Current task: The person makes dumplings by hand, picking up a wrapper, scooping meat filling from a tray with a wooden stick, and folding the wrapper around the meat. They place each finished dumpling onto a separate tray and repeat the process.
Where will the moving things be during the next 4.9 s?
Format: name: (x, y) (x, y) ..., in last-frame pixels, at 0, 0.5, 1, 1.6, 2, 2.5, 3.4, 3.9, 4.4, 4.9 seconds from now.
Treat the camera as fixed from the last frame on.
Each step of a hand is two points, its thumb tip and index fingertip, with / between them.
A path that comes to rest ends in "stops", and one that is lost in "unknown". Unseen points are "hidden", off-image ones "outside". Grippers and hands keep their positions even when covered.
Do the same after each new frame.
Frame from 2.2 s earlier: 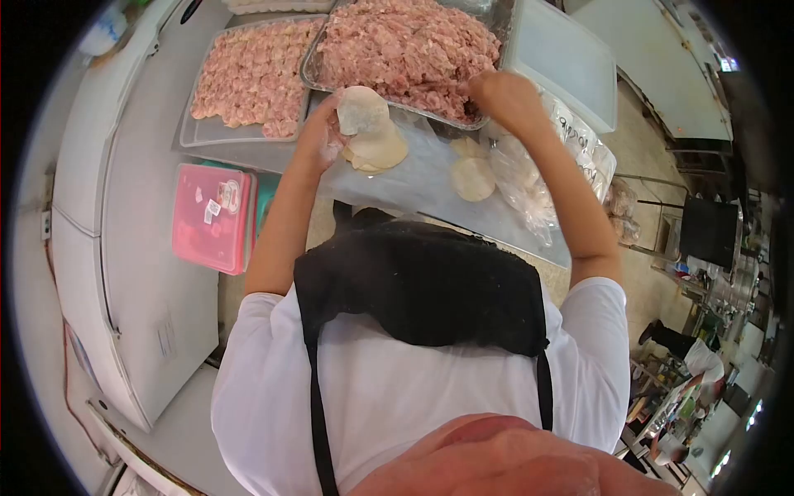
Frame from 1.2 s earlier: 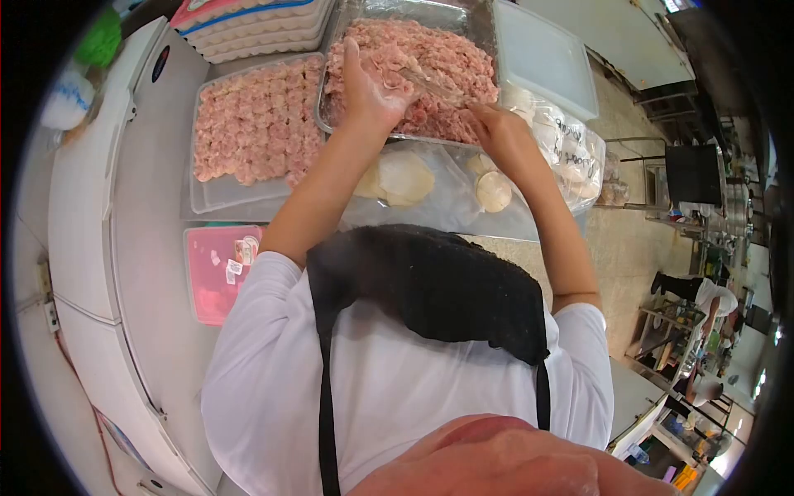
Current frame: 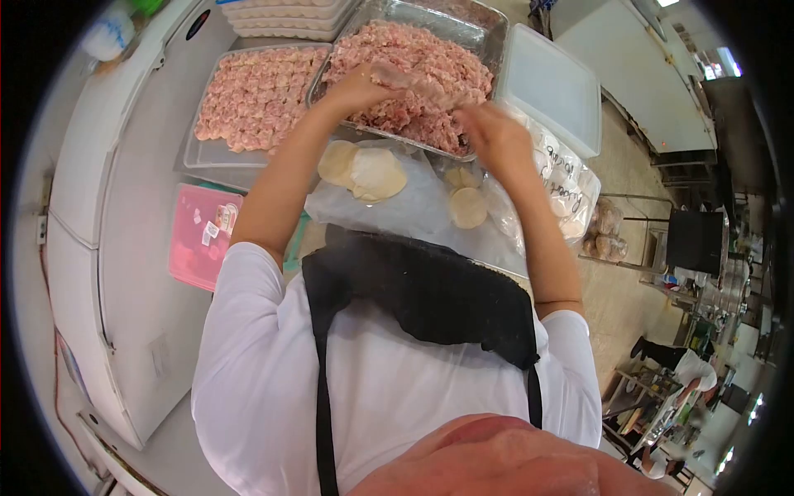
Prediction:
wooden filling stick: (428, 91) (449, 110) (454, 95) (336, 115) (408, 134) (432, 142) (461, 146) (453, 110) (413, 96) (409, 88)
round dumpling wrapper: (388, 76) (424, 97) (399, 79) (279, 90) (198, 143) (220, 130) hidden hidden hidden hidden
round dumpling wrapper: hidden hidden hidden hidden hidden hidden (376, 166) (388, 105) (364, 66) (372, 62)
left hand: (404, 98)/(393, 79) (442, 124)/(440, 92) (417, 104)/(408, 75) (287, 105)/(286, 74) (204, 152)/(195, 128) (231, 137)/(217, 110) (365, 157)/(366, 155) (369, 92)/(381, 83) (335, 34)/(379, 37) (346, 31)/(385, 32)
right hand: (461, 118)/(463, 110) (490, 144)/(484, 133) (486, 127)/(488, 118) (370, 139)/(377, 120) (416, 188)/(414, 176) (442, 185)/(435, 176) (480, 149)/(485, 153) (468, 125)/(458, 133) (445, 124)/(452, 119) (452, 120)/(450, 106)

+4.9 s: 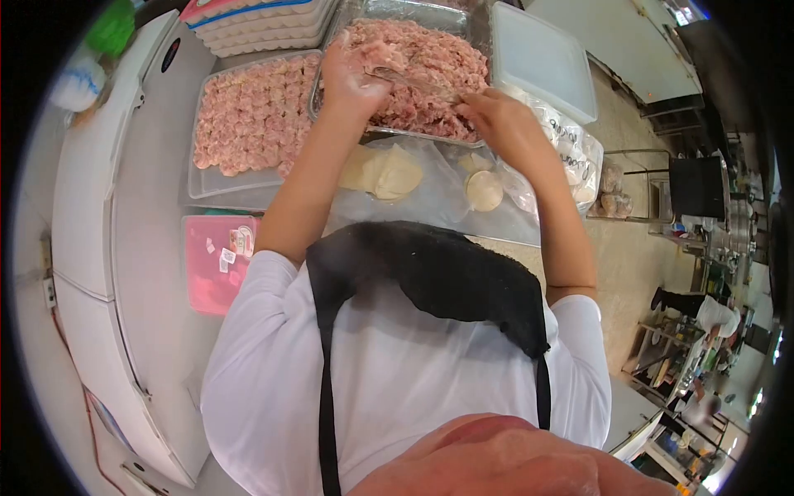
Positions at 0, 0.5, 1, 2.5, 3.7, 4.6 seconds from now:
wooden filling stick: (422, 84) (449, 97) (423, 87) (396, 92) (482, 106) (477, 126)
round dumpling wrapper: (376, 62) (401, 79) (389, 73) (247, 124) (219, 159) hidden
left hand: (345, 35)/(384, 31) (424, 114)/(427, 66) (408, 89)/(391, 56) (254, 144)/(246, 122) (230, 158)/(218, 141) (360, 134)/(371, 128)
right hand: (470, 111)/(465, 98) (491, 129)/(476, 122) (457, 114)/(457, 107) (444, 132)/(438, 120) (503, 111)/(519, 116) (486, 132)/(490, 132)

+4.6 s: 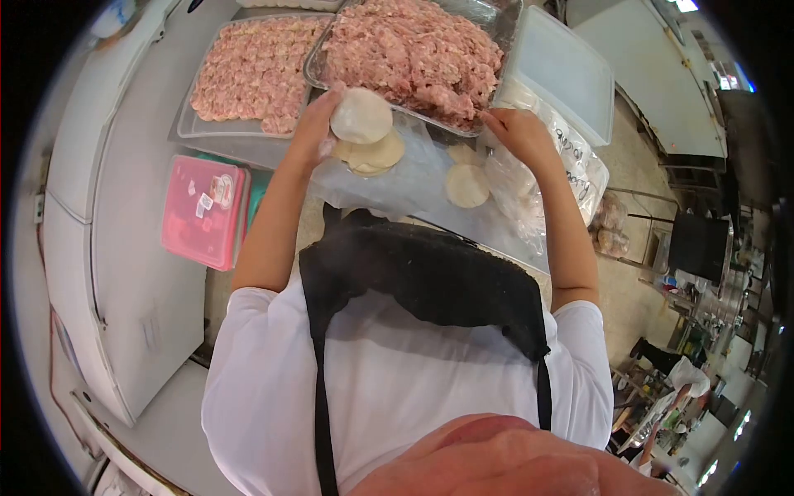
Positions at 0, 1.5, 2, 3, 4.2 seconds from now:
wooden filling stick: (471, 114) (481, 27) (438, 76) (459, 63) (293, 92)
round dumpling wrapper: (361, 115) (403, 14) (397, 45) (412, 43) (257, 78)
left hand: (345, 98)/(359, 95) (404, 16)/(419, 12) (415, 73)/(416, 42) (417, 65)/(418, 41) (271, 102)/(273, 58)
right hand: (479, 121)/(485, 124) (514, 73)/(496, 79) (473, 100)/(468, 100) (488, 99)/(490, 91) (330, 115)/(344, 104)

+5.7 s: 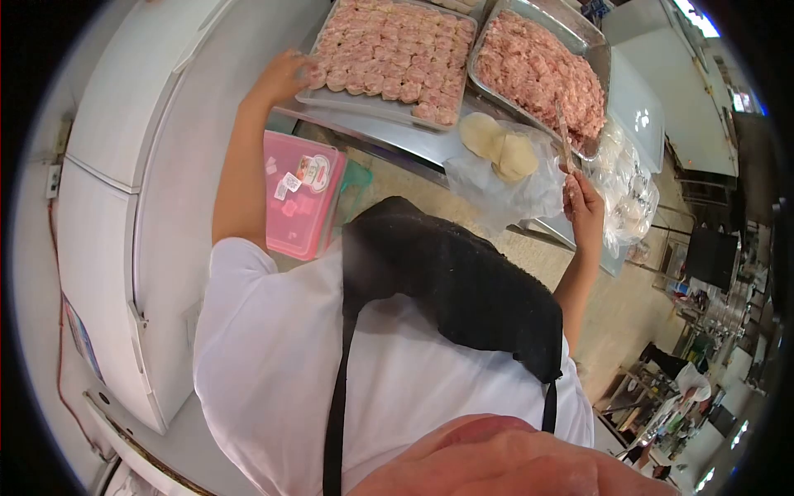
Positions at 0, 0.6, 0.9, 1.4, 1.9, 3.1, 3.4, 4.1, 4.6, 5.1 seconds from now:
wooden filling stick: (566, 141) (588, 141) (588, 146) (611, 152) (611, 152) (613, 162) stops
stack of round wrappers: (514, 156) (514, 156) (514, 156) (514, 156) (514, 156) (531, 142) (556, 138) (576, 135) (543, 127) (552, 127)
left hand: (311, 75)/(314, 60) (382, 95)/(395, 69) (394, 105)/(411, 77) (480, 110)/(493, 94) (520, 157)/(519, 138) (532, 142)/(539, 123) (556, 132)/(559, 129) (579, 100)/(596, 129) (531, 84)/(580, 118) (549, 85)/(580, 125)
right hand: (569, 179)/(562, 168) (594, 182)/(588, 171) (594, 184)/(585, 174) (629, 164)/(636, 173) (626, 156)/(627, 159) (561, 171)/(559, 159) (570, 144)/(563, 135) (585, 141)/(589, 126) (553, 144)/(551, 124) (557, 126)/(554, 109)

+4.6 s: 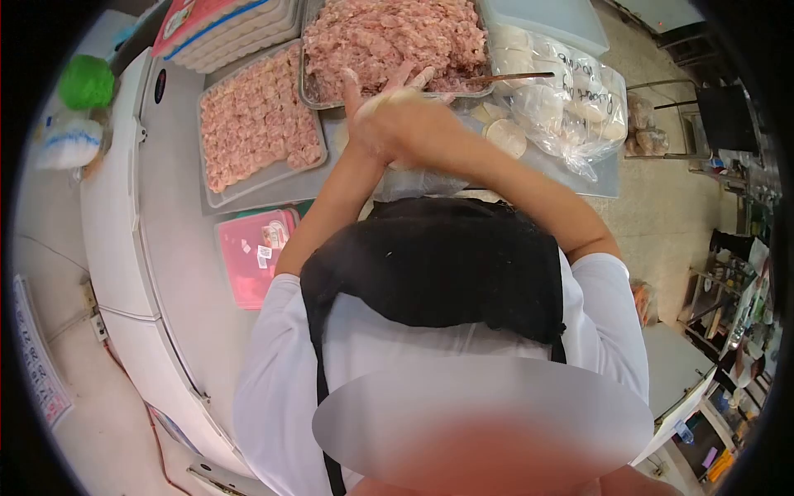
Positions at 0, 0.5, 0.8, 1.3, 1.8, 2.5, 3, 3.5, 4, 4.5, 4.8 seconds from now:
stack of round wrappers: (387, 105) (405, 94) (390, 118) (406, 143) (406, 143) (401, 141) (408, 141) stops
round dumpling wrapper: hidden hidden hidden hidden hidden hidden hidden (363, 121) (348, 106) (338, 109) (327, 117)
left hand: (335, 82)/(416, 66) (323, 84)/(413, 76) (340, 89)/(386, 88) (358, 136)/(361, 119) (387, 117)/(393, 104) (363, 148)/(362, 142) (407, 146)/(407, 137) (348, 104)/(352, 101) (342, 104)/(345, 95) (325, 103)/(332, 100) (316, 110)/(316, 105)
right hand: (391, 123)/(382, 102) (392, 97)/(386, 78) (395, 115)/(395, 101) (461, 132)/(461, 118) (449, 127)/(438, 118) (426, 135)/(426, 122) (466, 122)/(473, 115) (445, 119)/(441, 106) (491, 69)/(488, 60) (463, 125)/(465, 122) (410, 125)/(417, 125)

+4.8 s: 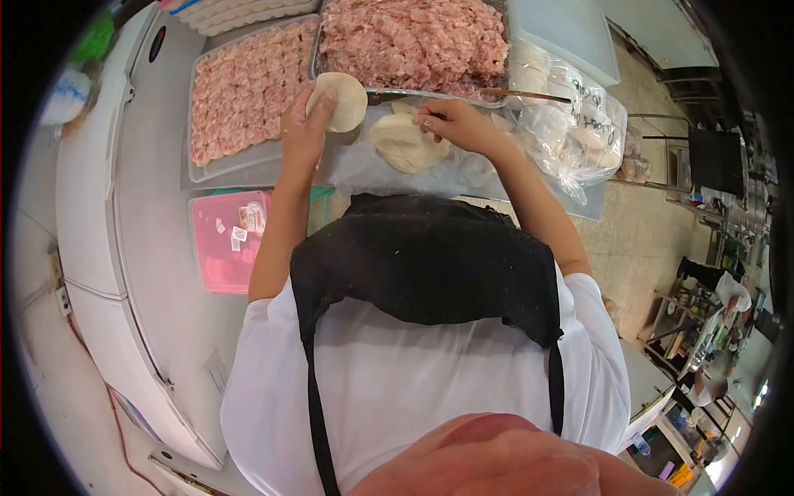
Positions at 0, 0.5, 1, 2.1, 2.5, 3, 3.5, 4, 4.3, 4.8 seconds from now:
wooden filling stick: (527, 94) (501, 89) (480, 92) (434, 42) (487, 35) (490, 64) (504, 57) (413, 79) (314, 110) (446, 145)
round dumpling wrapper: (339, 102) (397, 124) (373, 92) (381, 38) (427, 19) (435, 48) (421, 57) (349, 70) (260, 109) (257, 138)
left hand: (329, 93)/(328, 87) (407, 134)/(404, 125) (355, 76)/(368, 72) (343, 8)/(387, 5) (441, 27)/outside (451, 64)/(442, 38) (451, 78)/(432, 32) (375, 105)/(346, 55) (286, 130)/(263, 88) (259, 153)/(246, 124)
right hand: (421, 125)/(426, 125) (526, 92)/(527, 86) (491, 99)/(499, 99) (490, 83)/(490, 77) (528, 74)/(513, 72) (527, 83)/(521, 75) (547, 90)/(534, 76) (490, 96)/(472, 77) (371, 131)/(372, 103) (466, 189)/(461, 175)

